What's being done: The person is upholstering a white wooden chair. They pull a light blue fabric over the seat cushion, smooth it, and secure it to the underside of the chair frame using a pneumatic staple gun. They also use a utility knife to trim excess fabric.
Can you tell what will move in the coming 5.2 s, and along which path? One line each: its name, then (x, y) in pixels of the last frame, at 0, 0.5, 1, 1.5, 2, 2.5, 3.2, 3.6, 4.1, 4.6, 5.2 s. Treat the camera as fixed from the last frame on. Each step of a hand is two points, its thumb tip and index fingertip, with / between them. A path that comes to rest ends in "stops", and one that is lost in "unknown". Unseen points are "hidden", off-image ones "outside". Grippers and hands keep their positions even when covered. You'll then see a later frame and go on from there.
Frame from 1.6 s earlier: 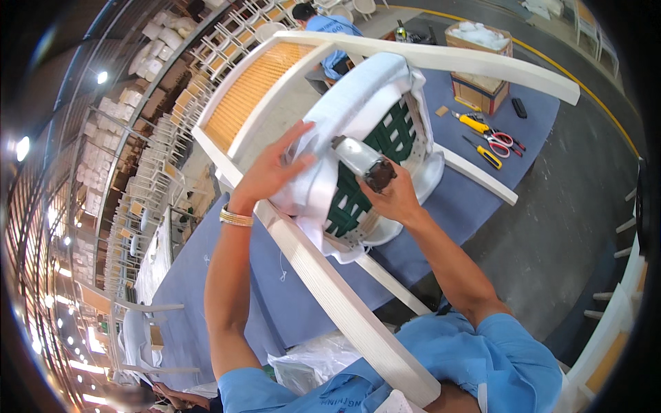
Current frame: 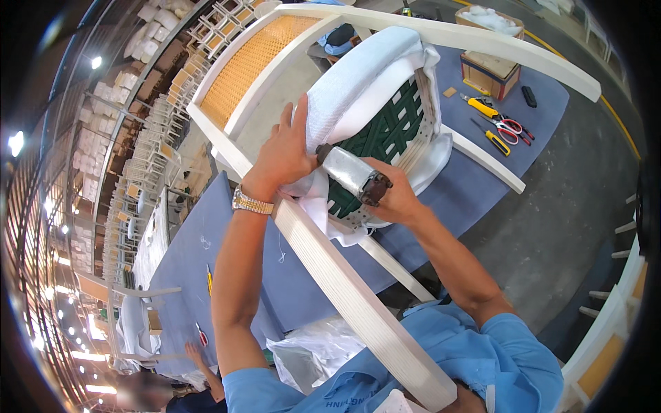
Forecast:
silver pneumatic staple gun: (353, 173) (380, 165) (352, 170) (345, 177) (344, 184) (333, 190) (336, 184) (331, 197) (332, 201) (322, 204) (322, 207)
left hand: (318, 153)/(301, 97) (274, 108)/(274, 95) (312, 152)/(288, 102) (308, 157)/(287, 102) (305, 168)/(291, 104) (297, 171)/(278, 118) (297, 174)/(282, 118) (294, 177)/(281, 116) (295, 158)/(280, 117) (289, 140)/(279, 122) (276, 132)/(274, 121)
right hand: (358, 196)/(350, 160) (374, 194)/(377, 161) (352, 193)/(347, 158) (350, 198)/(343, 161) (353, 205)/(343, 170) (336, 209)/(332, 175) (346, 210)/(337, 173) (341, 218)/(329, 179) (336, 220)/(329, 180) (336, 221)/(323, 184) (331, 228)/(321, 188)

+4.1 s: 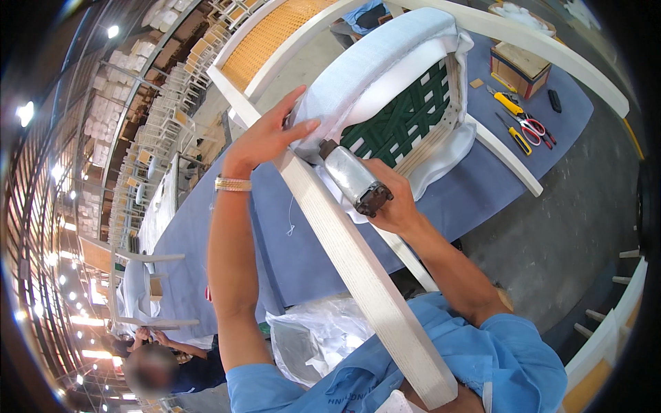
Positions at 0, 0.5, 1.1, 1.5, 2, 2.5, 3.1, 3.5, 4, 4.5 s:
white wooden chair with light blue seat: (374, 101) (374, 101) (374, 101) (374, 101) (356, 116) (326, 152) (370, 108) (380, 109) stops
silver pneumatic staple gun: (355, 179) (344, 180) (344, 184) (375, 190) (437, 190) (443, 191) (450, 192) stops
left hand: (318, 130)/(305, 88) (314, 111)/(303, 93) (301, 102)/(298, 92) (347, 176)/(331, 131) (394, 302)/(417, 243) (420, 285)/(422, 246) (405, 319)/(410, 242) (361, 231)/(334, 196) (283, 109)/(248, 112) (286, 98)/(259, 110)
right hand: (356, 199)/(353, 157) (355, 200)/(345, 160) (349, 207)/(343, 165) (389, 209)/(382, 175) (436, 203)/(434, 187) (277, 86)/(268, 73) (360, 41)/(360, 43) (393, 25)/(382, 30) (389, 28)/(383, 33) (330, 94)/(308, 76)

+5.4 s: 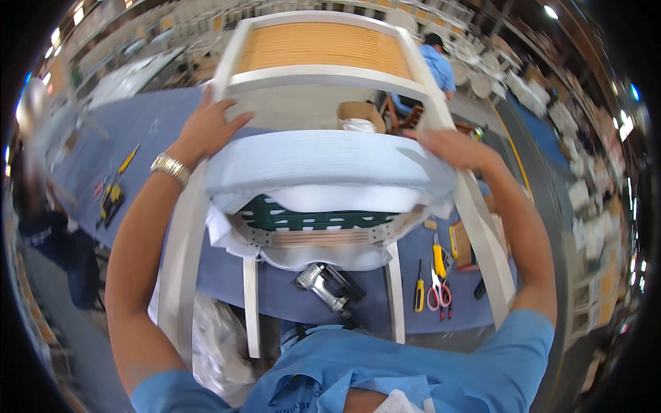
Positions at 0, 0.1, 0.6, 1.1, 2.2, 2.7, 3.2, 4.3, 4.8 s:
silver pneumatic staple gun: (326, 286) (326, 286) (326, 286) (326, 286) (326, 286) (326, 286) (326, 286) (318, 277) (322, 249)
left hand: (246, 117)/(228, 105) (247, 118)/(231, 105) (245, 117)/(229, 104) (254, 118)/(233, 107) (335, 154)/(319, 128) (347, 135)/(345, 101) (314, 160)/(307, 125) (297, 191)/(307, 118) (300, 189)/(311, 121)
right hand: (412, 136)/(403, 129) (421, 103)/(405, 103) (386, 87)/(368, 70) (343, 160)/(333, 125) (374, 139)/(365, 128) (375, 131)/(366, 129) outside (315, 289)/(322, 269) (300, 265)/(307, 251)

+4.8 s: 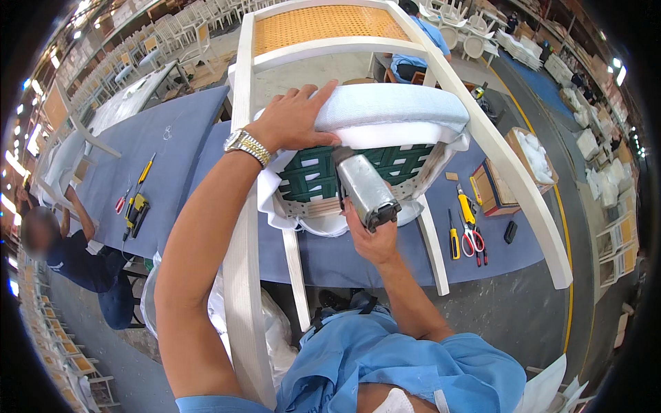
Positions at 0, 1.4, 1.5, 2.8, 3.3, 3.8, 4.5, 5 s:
white wooden chair with light blue seat: (356, 139) (356, 139) (356, 139) (356, 139) (356, 139) (356, 139) (354, 131) (347, 125)
silver pneumatic staple gun: (366, 188) (438, 240) (439, 236) (443, 225) stops
left hand: (334, 142)/(332, 83) (293, 137)/(320, 84) (292, 137)/(318, 85) (316, 144)/(322, 86) (305, 144)/(313, 86) (321, 132)/(331, 80) (187, 200)/(178, 178) (293, 286)/(305, 290)
right hand: (346, 210)/(351, 195) (430, 257)/(441, 240) (435, 252)/(447, 237) (569, 269)/(548, 274) (595, 225)/(559, 201) outside (508, 171)/(525, 153) (525, 230)/(543, 210)

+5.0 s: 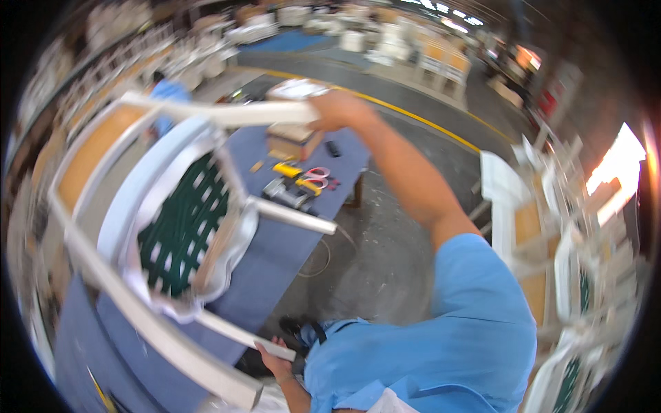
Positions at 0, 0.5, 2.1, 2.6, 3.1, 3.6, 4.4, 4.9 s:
white wooden chair with light blue seat: (165, 206) (156, 192) (139, 227) (136, 217) (151, 206) (185, 211) (186, 170) (185, 154)
left hand: (254, 344)/(266, 339) (223, 354)/(238, 354) (162, 390)/(164, 383) (171, 396)/(168, 392) (161, 372)/(141, 387) (191, 341)/(142, 348) (170, 164)/(149, 117) (212, 121)/(198, 119)
right hand: (313, 130)/(313, 108) (299, 136)/(305, 118) (340, 193)/(343, 186) (317, 185)/(317, 179) (328, 204)/(328, 198) (290, 218)/(286, 213) (219, 134)/(213, 146) (213, 150)/(217, 130)

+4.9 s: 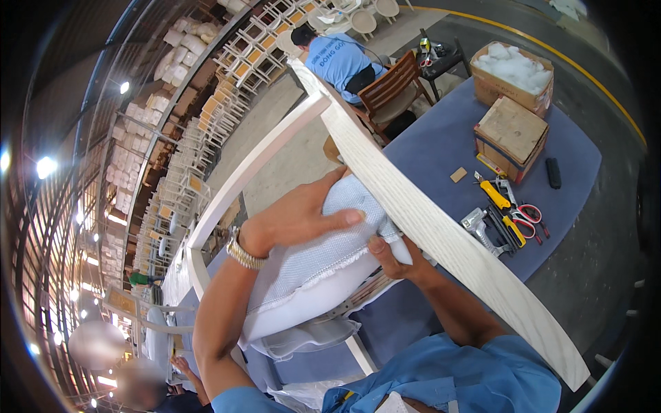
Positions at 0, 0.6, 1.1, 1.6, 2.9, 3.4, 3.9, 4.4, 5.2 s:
silver pneumatic staple gun: (484, 230) (484, 230) (484, 230) hidden (489, 243) (493, 231) (439, 272) (410, 279) (411, 272)
left hand: (361, 218)/(346, 172) (307, 191)/(302, 145) (368, 224)/(347, 168) (368, 235)/(338, 168) (407, 199)/(390, 162) (405, 204)/(378, 160) (371, 227)/(340, 166) (355, 234)/(331, 166) (355, 270)/(361, 205)
right hand: (372, 238)/(383, 191) (373, 242)/(381, 196) (373, 242)/(385, 192) (421, 260)/(413, 248) (494, 252)/(489, 235) (482, 261)/(474, 244) (414, 287)/(413, 273) (397, 299)/(403, 262) (397, 292)/(406, 257)

